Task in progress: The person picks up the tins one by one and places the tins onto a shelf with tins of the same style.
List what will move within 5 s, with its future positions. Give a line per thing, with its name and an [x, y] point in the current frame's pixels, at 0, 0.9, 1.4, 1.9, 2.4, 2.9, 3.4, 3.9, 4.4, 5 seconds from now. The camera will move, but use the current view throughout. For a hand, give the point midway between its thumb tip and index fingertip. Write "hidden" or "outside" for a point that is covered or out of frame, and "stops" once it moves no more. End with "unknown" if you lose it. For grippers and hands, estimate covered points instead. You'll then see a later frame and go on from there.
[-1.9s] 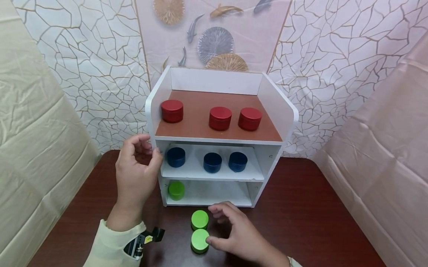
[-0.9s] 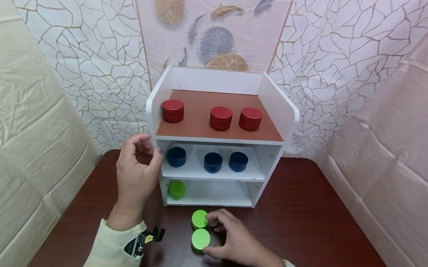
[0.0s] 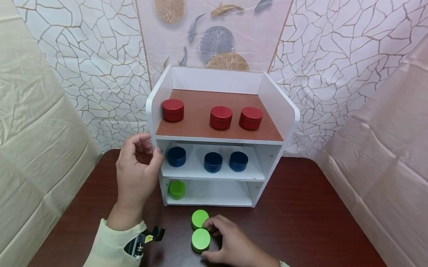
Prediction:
round lime green tin: [201, 240] [201, 240] [201, 241] [201, 241] [202, 241] [203, 237] [206, 230] [209, 220] [211, 210] [213, 201]
right hand: [206, 240] [206, 240] [207, 241] [207, 241] [206, 240] [208, 235] [211, 228] [214, 219] [216, 210] [218, 200]

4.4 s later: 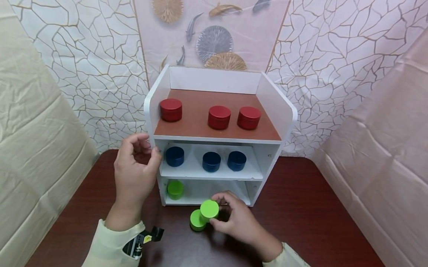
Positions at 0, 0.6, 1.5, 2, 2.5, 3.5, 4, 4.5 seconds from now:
round lime green tin: [209, 210] [211, 200] [208, 191] stops
right hand: [215, 209] [217, 200] [213, 189] [212, 190] [212, 190] [212, 190] stops

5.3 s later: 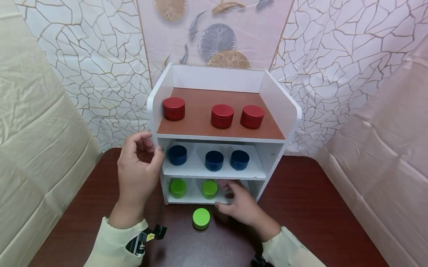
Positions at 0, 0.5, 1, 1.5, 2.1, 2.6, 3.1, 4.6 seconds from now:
right hand: [221, 193] [222, 199] [218, 207] [214, 212] [210, 213] [208, 216] stops

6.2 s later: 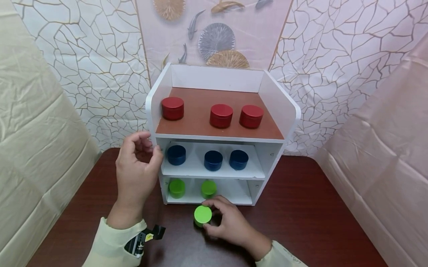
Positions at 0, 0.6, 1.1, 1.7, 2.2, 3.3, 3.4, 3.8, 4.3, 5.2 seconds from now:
round lime green tin: [203, 216] [205, 211] [209, 205] [213, 199] [218, 194] [225, 188] [226, 188] stops
right hand: [208, 214] [210, 209] [213, 203] [218, 197] [222, 193] [230, 188] [231, 188] [233, 186] stops

